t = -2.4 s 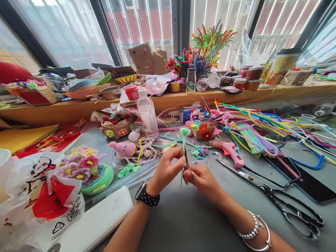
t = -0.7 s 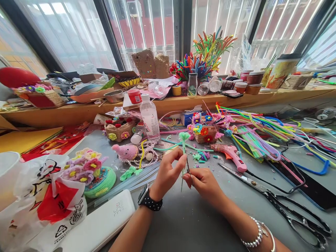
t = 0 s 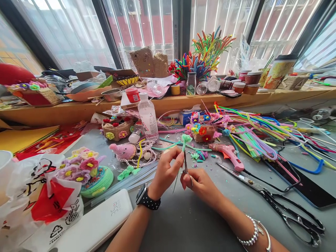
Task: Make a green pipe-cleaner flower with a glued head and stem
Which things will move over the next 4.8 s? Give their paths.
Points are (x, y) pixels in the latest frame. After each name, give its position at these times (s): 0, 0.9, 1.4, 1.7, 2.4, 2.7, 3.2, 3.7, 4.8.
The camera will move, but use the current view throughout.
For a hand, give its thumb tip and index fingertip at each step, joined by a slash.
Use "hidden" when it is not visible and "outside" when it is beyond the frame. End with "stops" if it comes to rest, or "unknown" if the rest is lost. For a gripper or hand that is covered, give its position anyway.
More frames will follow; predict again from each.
right hand: (184, 175)/(185, 191) (181, 173)/(191, 187) (183, 174)/(190, 188) (181, 172)/(192, 186) (182, 173)/(190, 188) (182, 172)/(192, 187) (182, 174)/(189, 188) (182, 172)/(190, 188) (182, 172)/(191, 187)

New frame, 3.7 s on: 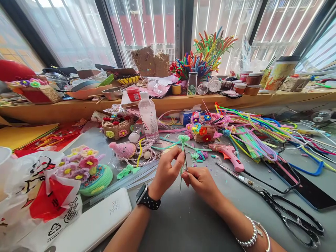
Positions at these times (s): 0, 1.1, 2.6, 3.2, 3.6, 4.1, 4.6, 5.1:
green pipe-cleaner flower with stem: (183, 144) (185, 146) (183, 143) (175, 140) (172, 141) (175, 137) (186, 137) (186, 140)
small metal scissors: (186, 164) (187, 163) (188, 162) (190, 162) (191, 161) (196, 158) (198, 157) (209, 151)
left hand: (184, 154)/(182, 165) (185, 155)/(181, 166) (184, 153)/(183, 161) (180, 148)/(179, 149) (179, 148)/(174, 152) (182, 149)/(181, 151) (190, 155)/(190, 155) (192, 161)/(188, 152)
right hand: (181, 171)/(190, 187) (182, 171)/(191, 187) (184, 168)/(190, 184) (181, 170)/(185, 176) (180, 171)/(182, 178) (184, 166)/(184, 172) (187, 164)/(185, 168) (197, 154)/(193, 160)

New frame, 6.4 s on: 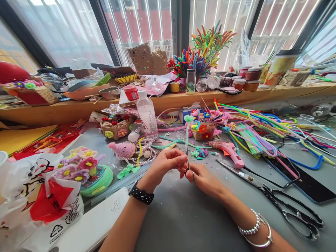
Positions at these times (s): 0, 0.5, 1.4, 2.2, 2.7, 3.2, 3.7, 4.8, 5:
green pipe-cleaner flower with stem: (187, 131) (192, 133) (187, 130) (181, 129) (191, 133) (181, 130) (180, 130) (190, 133) (191, 134)
left hand: (188, 158)/(184, 164) (189, 160)/(185, 165) (185, 153)/(182, 157) (183, 151)/(181, 153) (187, 155)/(184, 159) (186, 153)/(183, 157) (185, 153)/(182, 156) (187, 155)/(184, 158) (190, 158)/(186, 161)
right hand: (187, 172)/(184, 181) (187, 170)/(185, 179) (181, 169)/(194, 180) (181, 168)/(193, 182) (187, 170)/(188, 183) (181, 169)/(193, 182) (185, 170)/(186, 184) (188, 173)/(190, 185) (189, 173)/(191, 185)

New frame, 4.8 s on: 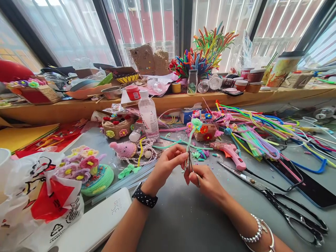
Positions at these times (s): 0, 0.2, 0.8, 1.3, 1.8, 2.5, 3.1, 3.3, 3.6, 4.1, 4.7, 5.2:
left hand: (188, 155)/(185, 159) (191, 159)/(187, 162) (187, 155)/(183, 158) (192, 160)/(188, 163) (193, 159)/(189, 163) (191, 160)/(186, 163) (192, 161)/(187, 163) (192, 162)/(187, 164) (192, 163)/(186, 164) (190, 161)/(185, 164) (187, 155)/(183, 159) (189, 157)/(185, 161)

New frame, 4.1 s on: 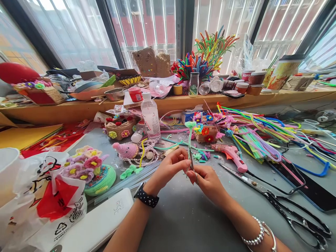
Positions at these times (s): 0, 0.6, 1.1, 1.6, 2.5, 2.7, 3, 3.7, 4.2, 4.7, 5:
left hand: (192, 161)/(186, 164) (189, 156)/(185, 160) (190, 158)/(186, 161) (189, 156)/(185, 162) (187, 154)/(184, 159) (189, 156)/(185, 161) (190, 157)/(185, 164) (188, 154)/(184, 159) (189, 155)/(184, 161) stops
right hand: (187, 171)/(196, 184) (186, 173)/(193, 187) (189, 173)/(192, 189) (186, 173)/(194, 188) (189, 173)/(193, 188) (192, 177)/(192, 190) (190, 175)/(194, 190) (184, 172)/(195, 188) (190, 174)/(192, 188) (187, 173)/(194, 188) (185, 172)/(195, 188)

